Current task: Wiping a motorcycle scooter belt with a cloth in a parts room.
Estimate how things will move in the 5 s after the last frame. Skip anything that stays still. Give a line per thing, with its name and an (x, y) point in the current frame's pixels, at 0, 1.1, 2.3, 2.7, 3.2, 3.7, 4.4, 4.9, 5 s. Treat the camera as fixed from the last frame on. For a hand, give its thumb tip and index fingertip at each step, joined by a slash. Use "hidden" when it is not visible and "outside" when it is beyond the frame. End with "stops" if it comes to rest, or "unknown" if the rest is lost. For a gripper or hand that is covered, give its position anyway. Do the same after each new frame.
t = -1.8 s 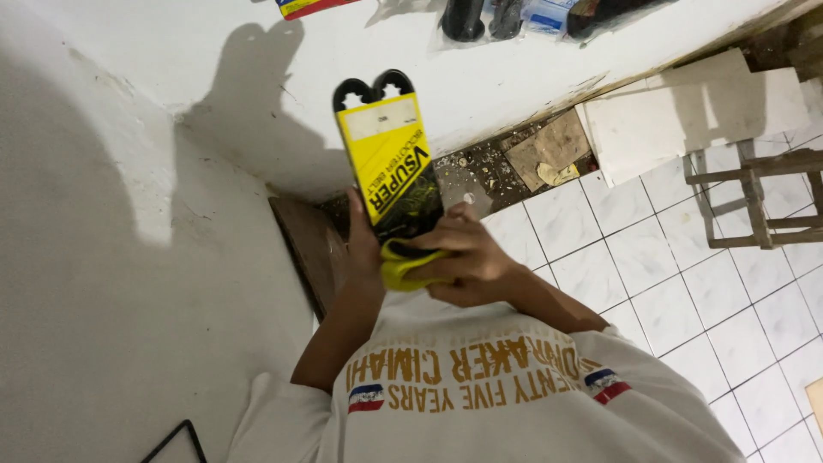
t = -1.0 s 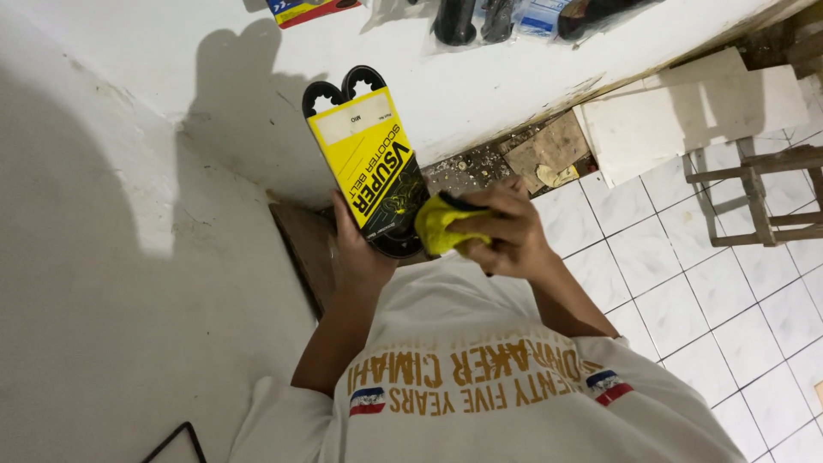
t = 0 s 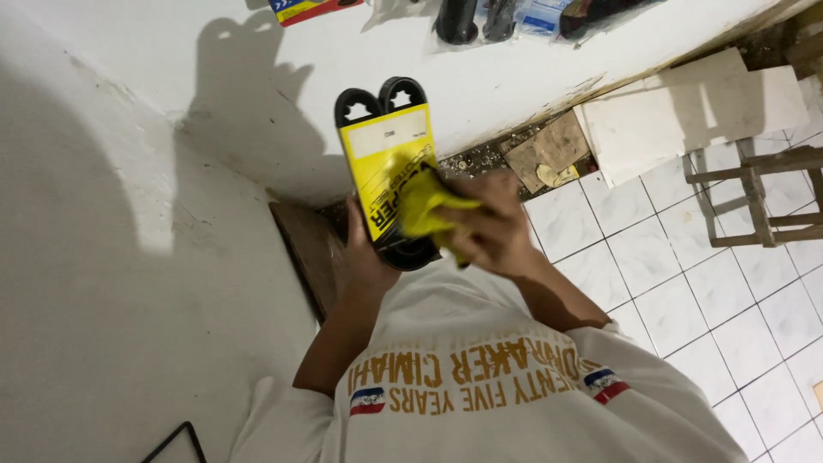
black scooter belt in yellow sleeve: (391, 172) (396, 177) (425, 199) (432, 203) (432, 209) (433, 193) (434, 202) (431, 205) (429, 208)
yellow cloth with black trim: (431, 207) (407, 254) (487, 161) (497, 149) (463, 182) (418, 208) (497, 141) (490, 146) (442, 187)
left hand: (347, 202)/(395, 181) (358, 212)/(405, 190) (374, 220)/(426, 210) (383, 218)/(428, 205) (393, 226)/(425, 212) (395, 222)/(420, 212) stops
right hand: (440, 238)/(436, 222) (415, 261)/(419, 236) (476, 188)/(492, 158) (486, 178)/(503, 146) (455, 213)/(463, 188) (416, 230)/(419, 215) (487, 175)/(505, 141) (485, 178)/(502, 148) (435, 226)/(442, 194)

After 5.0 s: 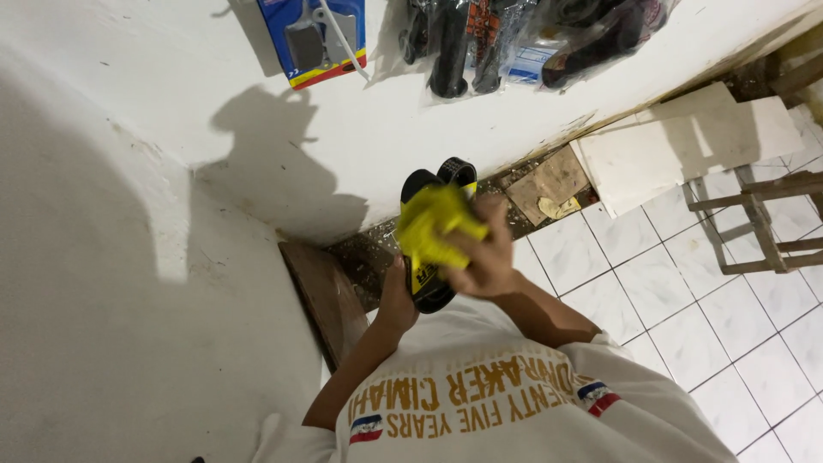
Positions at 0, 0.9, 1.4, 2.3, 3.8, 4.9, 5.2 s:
black scooter belt in yellow sleeve: (431, 244) (428, 242) (437, 240) (435, 232) (455, 252) (454, 262) (449, 254)
yellow cloth with black trim: (437, 225) (450, 222) (499, 183) (493, 182) (512, 173) (512, 202) (514, 201)
left hand: (400, 257)/(426, 248) (392, 258)/(424, 243) (398, 261)/(433, 252) (457, 295)/(426, 222) (438, 314)/(454, 259) (430, 320)/(449, 266) (434, 314)/(443, 257)
right hand: (434, 260)/(437, 231) (448, 250)/(453, 226) (498, 210)/(509, 179) (501, 217)/(503, 179) (529, 175)/(506, 146) (540, 222)/(508, 188) (543, 225)/(517, 196)

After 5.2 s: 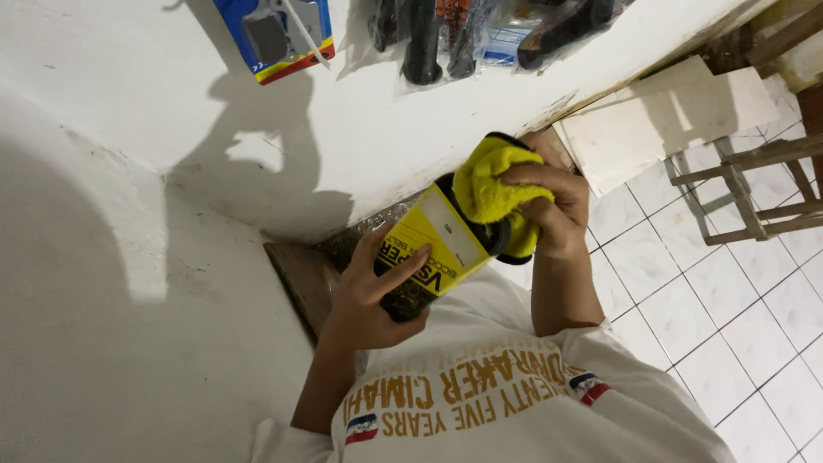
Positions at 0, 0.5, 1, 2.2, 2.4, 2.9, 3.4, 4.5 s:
black scooter belt in yellow sleeve: (435, 247) (410, 225) (426, 239) (423, 233) (416, 227) (414, 222) (407, 220) (428, 230)
yellow cloth with black trim: (498, 189) (480, 204) (467, 205) (446, 214) (425, 281) (426, 301) (424, 292) (462, 205)
left hand: (423, 309)/(428, 251) (430, 289)/(404, 222) (441, 315)/(423, 234) (437, 318)/(401, 220) (430, 298)/(404, 218) (442, 307)/(398, 218) (442, 303)/(386, 217) (441, 312)/(421, 227)
right hand: (528, 212)/(500, 184) (475, 227)/(481, 203) (464, 233)/(460, 203) (460, 247)/(449, 218) (446, 310)/(434, 290) (455, 316)/(437, 298) (448, 316)/(435, 296) (479, 234)/(468, 205)

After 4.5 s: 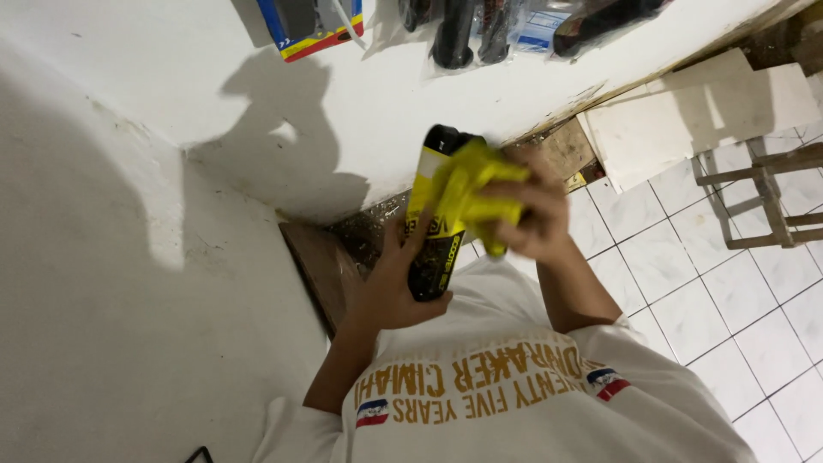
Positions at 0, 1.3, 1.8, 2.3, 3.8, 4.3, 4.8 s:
black scooter belt in yellow sleeve: (440, 215) (417, 198) (423, 200) (424, 198) (401, 195) (399, 202) (390, 203)
yellow cloth with black trim: (477, 190) (430, 257) (430, 270) (431, 260) (533, 452) (420, 279) (407, 255)
left hand: (447, 298)/(433, 211) (449, 285)/(407, 196) (450, 291)/(408, 194) (444, 290)/(404, 193) (384, 217)/(379, 175) (379, 225)/(395, 193) (378, 221)/(378, 196)
right hand: (492, 222)/(483, 191) (452, 284)/(438, 268) (453, 297)/(438, 274) (453, 283)/(440, 268) outside/(546, 458) (439, 300)/(413, 276) (409, 287)/(408, 259)

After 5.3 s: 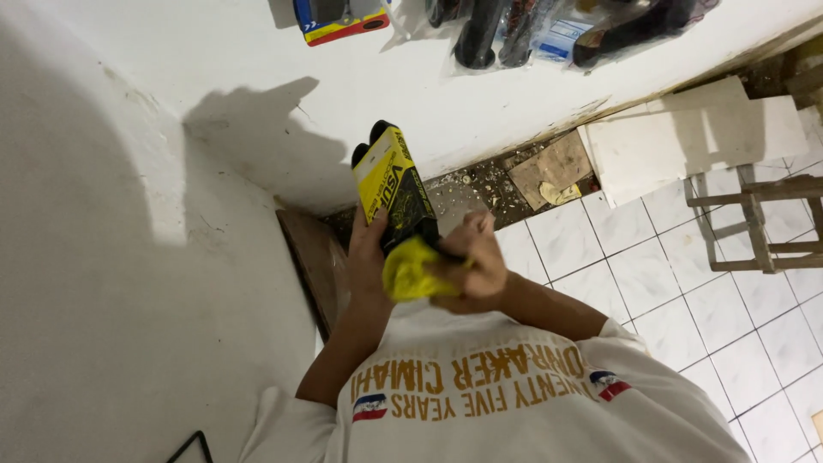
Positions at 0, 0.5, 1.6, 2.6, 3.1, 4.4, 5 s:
black scooter belt in yellow sleeve: (396, 195) (406, 197) (452, 271) (465, 295) (447, 275) (393, 202) (387, 203)
yellow cloth with black trim: (420, 270) (435, 283) (504, 198) (517, 209) (545, 222) (484, 223) (470, 221)
left hand: (383, 214)/(383, 188) (389, 226)/(382, 183) (420, 286)/(430, 229) (430, 301)/(458, 242) (416, 282)/(432, 228) (390, 229)/(397, 205) (387, 222)/(403, 205)
right hand: (407, 291)/(418, 278) (445, 297)/(444, 276) (524, 189)/(509, 174) (547, 206)/(522, 183) (578, 238)/(564, 208) (506, 233)/(505, 212) (476, 239)/(489, 222)

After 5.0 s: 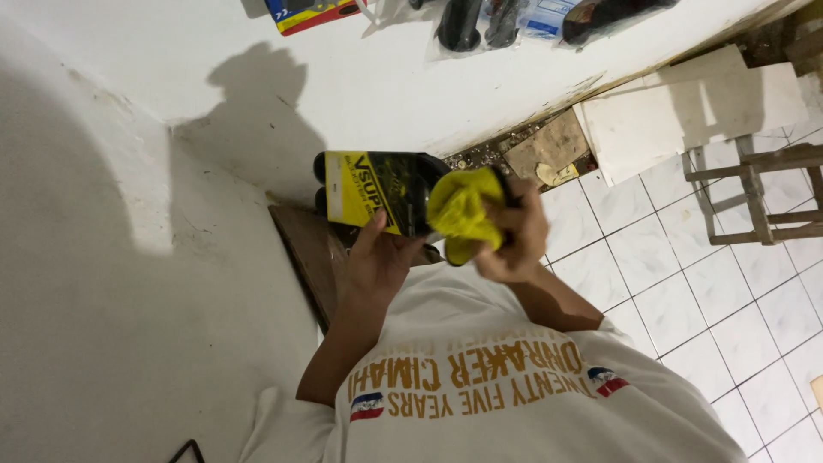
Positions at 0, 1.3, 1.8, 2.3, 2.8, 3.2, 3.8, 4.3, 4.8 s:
black scooter belt in yellow sleeve: (382, 193) (391, 194) (414, 220) (384, 186) (388, 210) (425, 228) (420, 238) (410, 226) (397, 221)
yellow cloth with black trim: (467, 211) (477, 204) (461, 177) (410, 248) (470, 186) (459, 180) (476, 188) (452, 220) (430, 248)
left hand: (382, 213)/(399, 195) (386, 212)/(402, 196) (412, 249)/(415, 216) (371, 210)/(392, 194) (378, 224)/(394, 202) (405, 250)/(413, 221) (385, 230)/(406, 215) (375, 214)/(403, 204) (365, 211)/(390, 198)
right hand: (473, 229)/(486, 211) (474, 221)/(524, 182) (475, 188)/(474, 162) (407, 253)/(415, 263) (485, 199)/(489, 176) (466, 195)/(462, 168) (494, 206)/(495, 182) (464, 244)/(470, 208) (437, 274)/(441, 249)

